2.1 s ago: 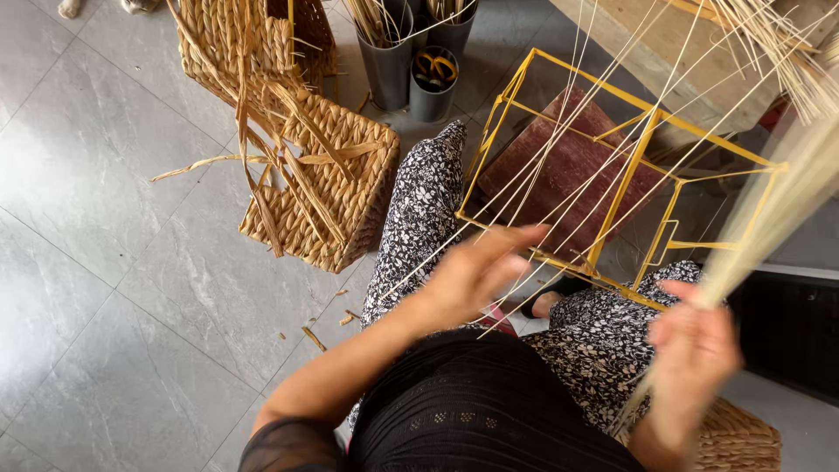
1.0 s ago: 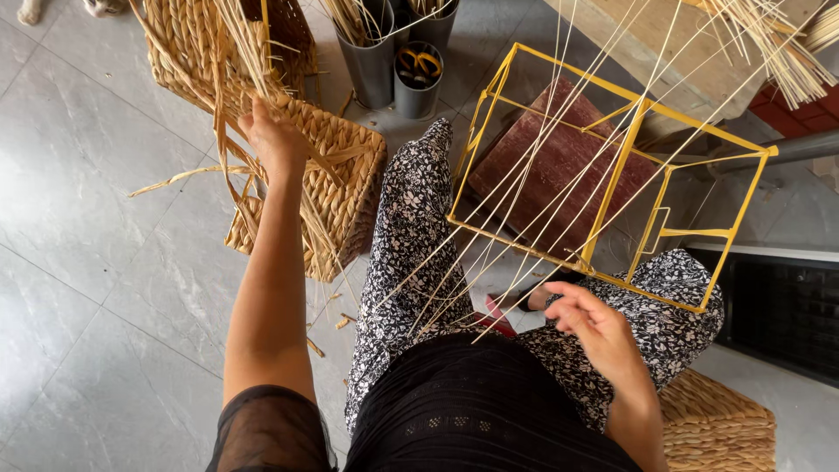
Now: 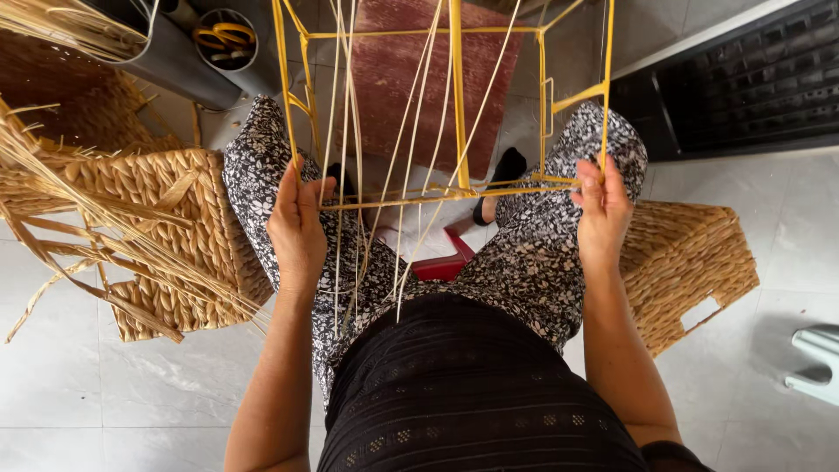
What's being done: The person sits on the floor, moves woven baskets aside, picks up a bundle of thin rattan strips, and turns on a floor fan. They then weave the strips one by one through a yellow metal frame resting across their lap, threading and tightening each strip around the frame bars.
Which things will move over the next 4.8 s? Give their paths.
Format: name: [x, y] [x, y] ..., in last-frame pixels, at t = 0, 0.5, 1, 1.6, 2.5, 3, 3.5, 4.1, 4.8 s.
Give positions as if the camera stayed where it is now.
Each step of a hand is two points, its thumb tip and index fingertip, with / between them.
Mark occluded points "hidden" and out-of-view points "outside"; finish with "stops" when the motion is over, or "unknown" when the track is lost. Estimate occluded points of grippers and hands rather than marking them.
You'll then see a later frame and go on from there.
short tan binding strip: [439, 193] [440, 189] [465, 187] [474, 191] [471, 194] [475, 198] [475, 193] [475, 201] [482, 204]
left hand: [303, 185]/[296, 159] [389, 208]/[391, 200] [446, 201]/[441, 176] [462, 196]/[457, 196] [459, 186]/[458, 180] [440, 181]/[444, 171] [457, 182]/[456, 175] [446, 200]/[444, 186] [448, 202]/[444, 192]
right hand: [589, 173]/[603, 148] [470, 195]/[478, 185] [480, 197]/[486, 186] [472, 202]/[470, 192] [476, 198]/[465, 196] [478, 208]/[470, 205] [478, 211]/[472, 198] [485, 208]/[482, 214] [492, 209]/[487, 214]

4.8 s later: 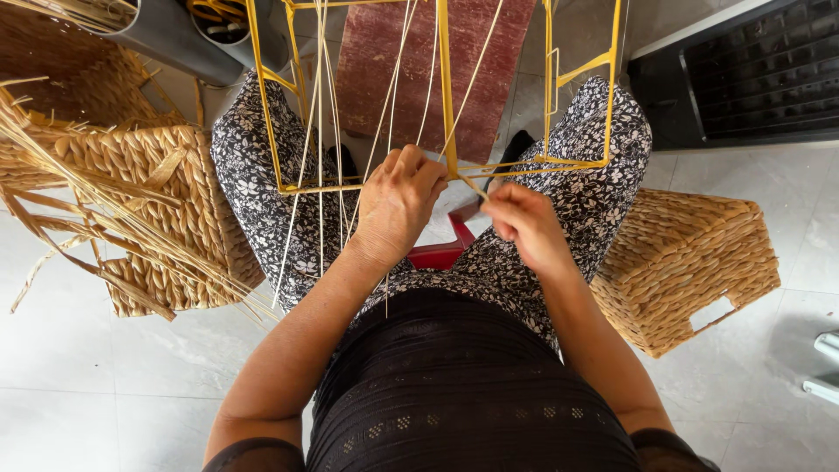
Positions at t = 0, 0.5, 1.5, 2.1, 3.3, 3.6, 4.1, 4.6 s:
short tan binding strip: [477, 190] [495, 148] [455, 178] [451, 200] [495, 151] [498, 143] [464, 138] [454, 217]
left hand: [443, 187]/[439, 177] [440, 181]/[435, 180] [444, 176]/[433, 176] [437, 187]/[433, 179] [453, 175]/[446, 169] [454, 173]/[444, 166] [452, 178]/[443, 169] [451, 183]/[450, 176]
right hand: [492, 196]/[487, 201] [491, 189]/[481, 192] [446, 162]/[444, 172] [454, 209]/[447, 201] [520, 166]/[492, 177] [487, 186]/[485, 177] [460, 176]/[459, 158] [453, 202]/[456, 203]

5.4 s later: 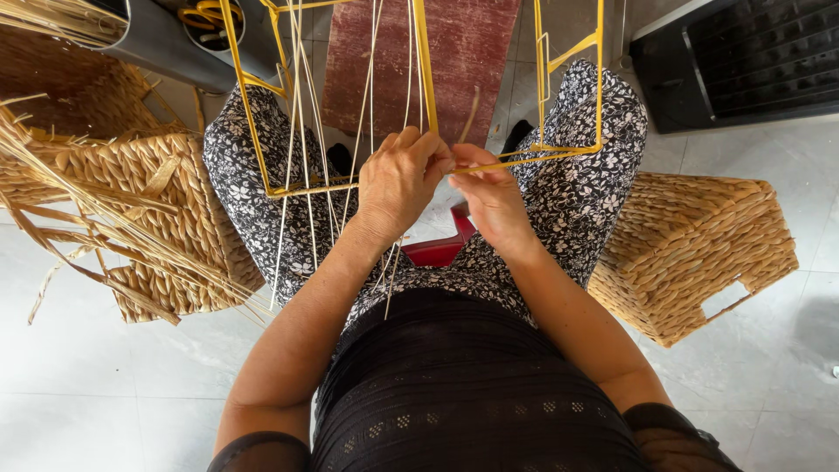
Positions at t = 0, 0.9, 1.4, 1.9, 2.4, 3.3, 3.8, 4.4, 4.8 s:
yellow metal basket frame: [417, 58] [417, 58] [415, 59] [418, 58] [415, 57] [440, 39] [432, 20] [430, 20] [424, 19]
single long pale rattan strip: hidden hidden hidden hidden hidden hidden [105, 226] [47, 253] outside
short tan binding strip: [468, 125] [473, 191] [445, 148] [462, 180] [458, 136] [474, 117] stops
left hand: [451, 161]/[436, 160] [441, 177]/[443, 168] [451, 177]/[452, 164] [454, 177]/[454, 163] [463, 161]/[457, 156] [323, 203]/[307, 179] [134, 213]/[133, 221] [79, 277]/[82, 266] [43, 295]/[39, 283]
right hand: [458, 176]/[458, 151] [475, 170]/[460, 180] [481, 183]/[474, 178] [470, 186]/[463, 191] [481, 157]/[486, 147] [472, 132]/[478, 136] [475, 132]/[478, 132] [475, 132]/[488, 105] [471, 133]/[484, 88]

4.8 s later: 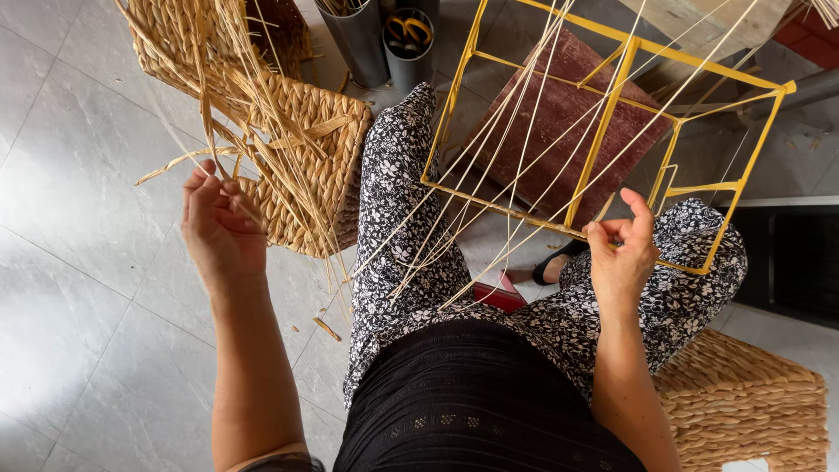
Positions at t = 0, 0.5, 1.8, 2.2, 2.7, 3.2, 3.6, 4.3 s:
yellow metal basket frame: [603, 121] [593, 132] [586, 136] [581, 139] [580, 150] [578, 161] [578, 160] [576, 154]
single long pale rattan strip: [186, 151] [601, 123] [720, 184] [784, 199] [622, 185] [598, 194] [603, 196] [614, 183]
short tan binding strip: [604, 208] hidden [594, 211] [590, 212] [583, 210] [586, 207] [588, 209] hidden
left hand: [208, 179]/[209, 168] [513, 273]/[514, 260] [575, 238]/[573, 234] [573, 239]/[572, 234] [570, 241]/[569, 229] [571, 238]/[573, 217] [571, 239]/[579, 209] [567, 236]/[580, 221]
right hand: [593, 222]/[626, 193] [597, 231]/[588, 222] [642, 227]/[633, 216] [772, 192]/[764, 177] [610, 223]/[613, 210] [560, 275]/[550, 290] [547, 288]/[542, 304] [555, 241]/[576, 206]

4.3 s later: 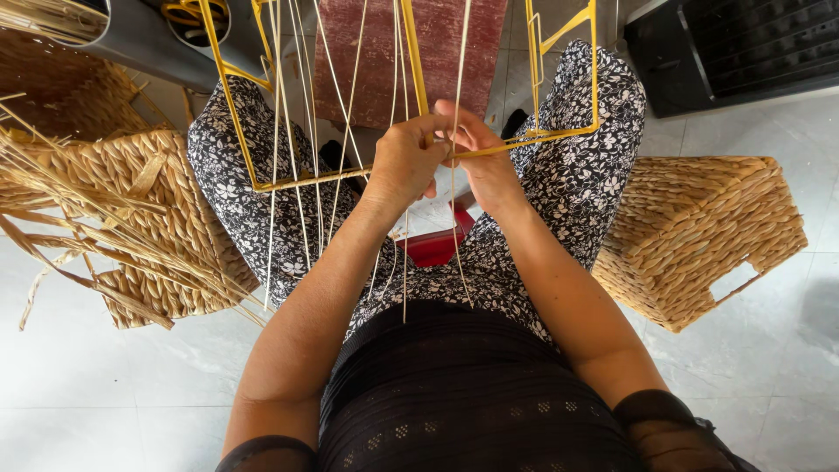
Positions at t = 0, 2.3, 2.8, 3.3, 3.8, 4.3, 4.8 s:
yellow metal basket frame: [406, 55] [398, 41] [399, 39] [400, 42] [403, 32] [408, 45] [411, 38]
single long pale rattan strip: [461, 66] outside outside outside outside [465, 47] [471, 47]
short tan binding strip: hidden [454, 128] [455, 127] [457, 125] [464, 132] [471, 139] hidden
long flat tan fiber strip: hidden hidden hidden outside outside [796, 257] [517, 261]
left hand: [445, 147]/[453, 124] [448, 148]/[449, 150] [448, 146]/[448, 150] [451, 145]/[450, 148] [456, 149]/[451, 150] [462, 141]/[460, 148] [466, 154]/[462, 146]
right hand: [443, 156]/[446, 108] outside outside outside outside outside [480, 163]/[479, 157]

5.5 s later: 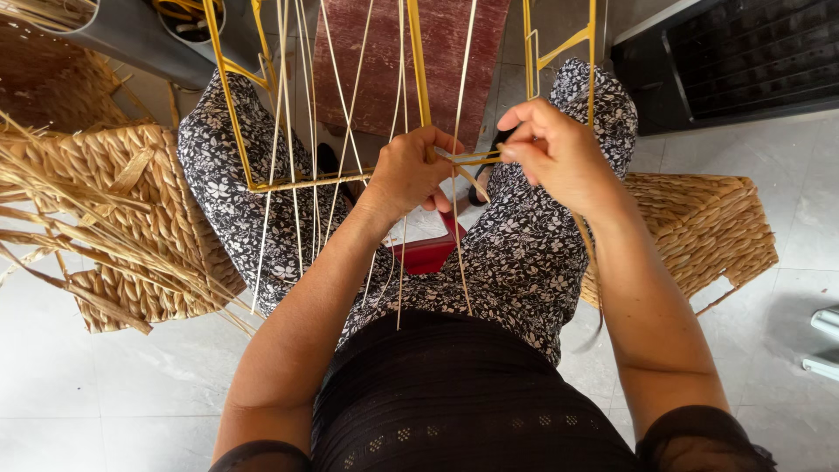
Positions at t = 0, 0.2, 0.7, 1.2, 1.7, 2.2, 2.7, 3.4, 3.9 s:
single long pale rattan strip: [465, 72] [463, 71] [463, 73] [462, 75] [447, 71] [447, 76] [448, 75] [454, 74] [460, 74]
long flat tan fiber strip: [577, 223] [563, 229] [564, 249] [558, 251] [551, 243] [558, 259] [562, 241] [568, 215] [510, 86]
left hand: [450, 166]/[455, 153] [445, 163]/[456, 152] [453, 163]/[455, 151] [453, 164]/[455, 154] [460, 156]/[446, 149] [454, 154]/[455, 173] [454, 164]/[460, 162] [460, 154]/[458, 157] [467, 153]/[459, 166]
right hand: [505, 147]/[501, 130] [473, 157]/[485, 140] [460, 162]/[472, 142] [469, 177]/[476, 173] [468, 143]/[472, 144] [484, 152]/[491, 148] [468, 162]/[471, 158] [483, 142]/[478, 137] [546, 104]/[541, 123]

